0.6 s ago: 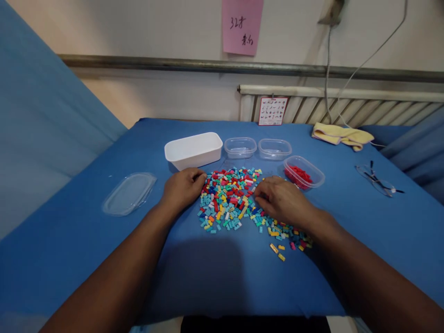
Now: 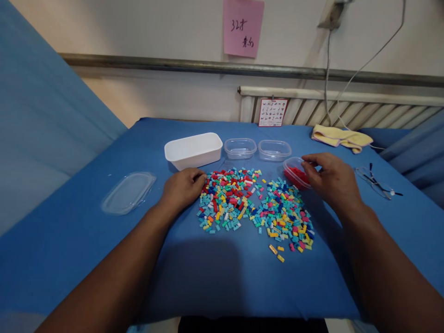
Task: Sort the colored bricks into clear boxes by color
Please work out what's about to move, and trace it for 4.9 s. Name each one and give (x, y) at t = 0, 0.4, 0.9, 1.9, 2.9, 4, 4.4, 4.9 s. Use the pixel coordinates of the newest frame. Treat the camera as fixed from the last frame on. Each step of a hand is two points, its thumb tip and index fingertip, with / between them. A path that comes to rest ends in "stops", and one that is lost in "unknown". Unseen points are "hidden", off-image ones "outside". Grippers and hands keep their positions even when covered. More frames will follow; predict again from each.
pink square brick: hidden hidden hidden hidden hidden (261, 196) (248, 207) (249, 207)
left hand: (204, 177)/(206, 178) (204, 177)/(206, 180) (204, 178)/(206, 180) (204, 177)/(206, 178) (205, 179)/(206, 181) (212, 177)/(215, 176) (249, 212)/(246, 216) (250, 212)/(245, 219)
right hand: (303, 164)/(300, 160) (249, 193)/(245, 194) (253, 195)/(249, 194) (272, 181)/(264, 179) (263, 191)/(249, 186) (258, 195)/(256, 188) (247, 211)/(242, 203) (247, 213)/(245, 210)

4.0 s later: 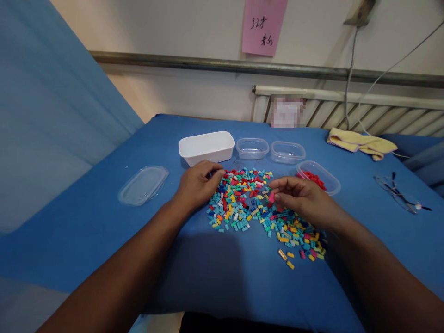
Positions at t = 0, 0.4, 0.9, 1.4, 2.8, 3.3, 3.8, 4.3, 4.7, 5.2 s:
pink square brick: (272, 197) (259, 207) (260, 208) (253, 242) stops
left hand: (224, 174)/(226, 173) (261, 212)/(256, 216) (262, 213)/(256, 219) (233, 180)/(236, 180) (224, 171)/(226, 172) (224, 172)/(227, 173) (236, 185)/(239, 177) (237, 210)/(252, 192) (233, 212)/(250, 215) (239, 208)/(243, 212)
right hand: (271, 196)/(267, 189) (259, 211)/(254, 203) (259, 213)/(257, 210) (276, 210)/(269, 210) (311, 172)/(309, 167) (251, 208)/(238, 204) (255, 211)/(245, 207) (262, 209)/(256, 212) (261, 205)/(254, 206) (262, 210)/(257, 210)

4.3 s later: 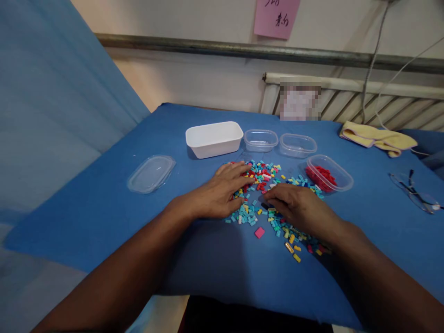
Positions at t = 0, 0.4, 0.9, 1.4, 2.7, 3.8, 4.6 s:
left hand: (243, 201)/(259, 183) (239, 203)/(257, 206) (245, 199)/(250, 203) (237, 201)/(248, 200) (263, 189)/(255, 185) (232, 201)/(238, 203) (239, 212)/(248, 215)
right hand: (269, 201)/(262, 204) (268, 197)/(261, 198) (268, 202)/(263, 202) (274, 199)/(274, 202) (288, 191)/(277, 184) (271, 206)/(261, 201) (262, 226)/(258, 225)

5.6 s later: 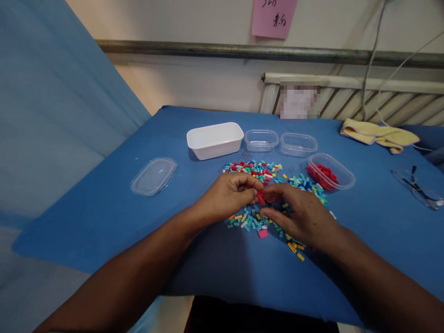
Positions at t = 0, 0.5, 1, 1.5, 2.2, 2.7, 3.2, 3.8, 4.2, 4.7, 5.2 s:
small red brick: (261, 197) (267, 193) (267, 189) (266, 190) hidden hidden hidden hidden hidden hidden hidden
left hand: (256, 195)/(263, 192) (266, 197)/(266, 191) (266, 189)/(263, 185) (270, 192)/(266, 189) (266, 182)/(261, 178) (216, 198)/(223, 201) (223, 197)/(219, 204) (268, 191)/(264, 189) (250, 190)/(253, 184) (245, 190)/(247, 190) (249, 192)/(252, 193)
right hand: (263, 212)/(262, 195) (270, 199)/(266, 191) (273, 192)/(270, 190) (269, 195)/(267, 191) (298, 174)/(293, 171) (321, 176)/(317, 170) (286, 201)/(282, 199) (283, 199)/(279, 193) (327, 166)/(328, 159) (265, 190)/(260, 192) (279, 195)/(272, 194)

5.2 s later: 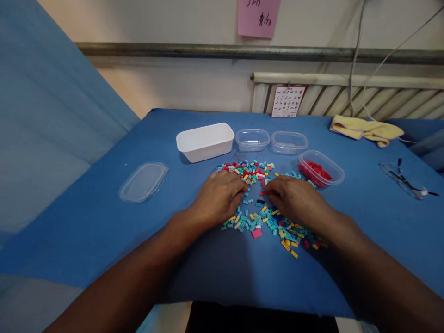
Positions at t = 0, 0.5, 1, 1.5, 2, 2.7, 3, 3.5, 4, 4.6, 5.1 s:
small red brick: hidden hidden (247, 184) (245, 179) (245, 186) (257, 188) (259, 189) (257, 189) (262, 189) hidden hidden
left hand: (242, 194)/(246, 195) (245, 193)/(250, 190) (248, 188)/(250, 181) (242, 179)/(245, 174) (246, 186)/(250, 180) (260, 191)/(254, 185) (262, 188)/(256, 184) (264, 190)/(255, 185) (268, 192)/(257, 190) (228, 165)/(230, 163) (227, 168)/(231, 168)
right hand: (272, 195)/(266, 195) (264, 195)/(259, 200) (259, 203)/(254, 208) (264, 218)/(262, 223) (260, 215)/(261, 223) (259, 195)/(257, 193) (257, 194)/(256, 189) (261, 192)/(256, 188) (264, 195)/(258, 192) (320, 158)/(313, 156) (265, 183)/(262, 187)

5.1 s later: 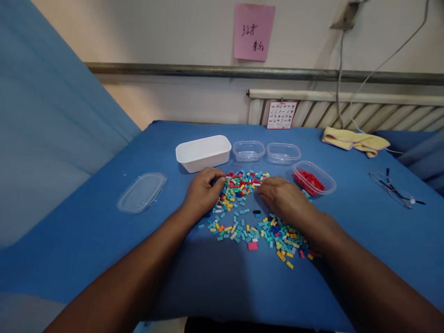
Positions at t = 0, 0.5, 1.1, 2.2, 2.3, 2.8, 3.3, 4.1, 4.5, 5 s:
small red brick: hidden hidden hidden (266, 197) (266, 196) (261, 201) (281, 188) hidden hidden hidden
left hand: (224, 179)/(228, 179) (235, 191)/(242, 189) (239, 200)/(246, 198) (248, 206)/(251, 204) (248, 206)/(249, 203) (257, 208)/(261, 210) (246, 195)/(245, 192) (222, 202)/(224, 205) (231, 201)/(236, 204) (228, 202)/(231, 205)
right hand: (261, 193)/(258, 198) (269, 193)/(268, 197) (255, 182)/(253, 185) (266, 202)/(261, 196) (266, 201)/(262, 195) (259, 208)/(258, 203) (283, 191)/(282, 187) (315, 177)/(314, 170) (266, 200)/(253, 188) (258, 224)/(254, 221)

